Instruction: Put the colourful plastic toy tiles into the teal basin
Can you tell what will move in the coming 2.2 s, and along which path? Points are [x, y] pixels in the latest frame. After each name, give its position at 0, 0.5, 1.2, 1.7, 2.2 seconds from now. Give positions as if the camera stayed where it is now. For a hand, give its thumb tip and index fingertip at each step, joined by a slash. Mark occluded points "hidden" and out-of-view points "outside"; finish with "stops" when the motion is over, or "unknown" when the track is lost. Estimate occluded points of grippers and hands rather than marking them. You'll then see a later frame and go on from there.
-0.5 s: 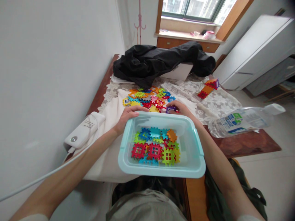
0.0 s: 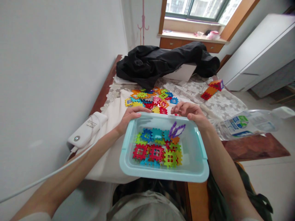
purple window tile: [179, 131] [170, 149] stops
purple window tile: [172, 130] [142, 141] stops
right hand: [187, 114]/[184, 113] [164, 118]/[159, 111] [165, 116]/[162, 110] [165, 115]/[162, 107] [165, 113]/[165, 106]

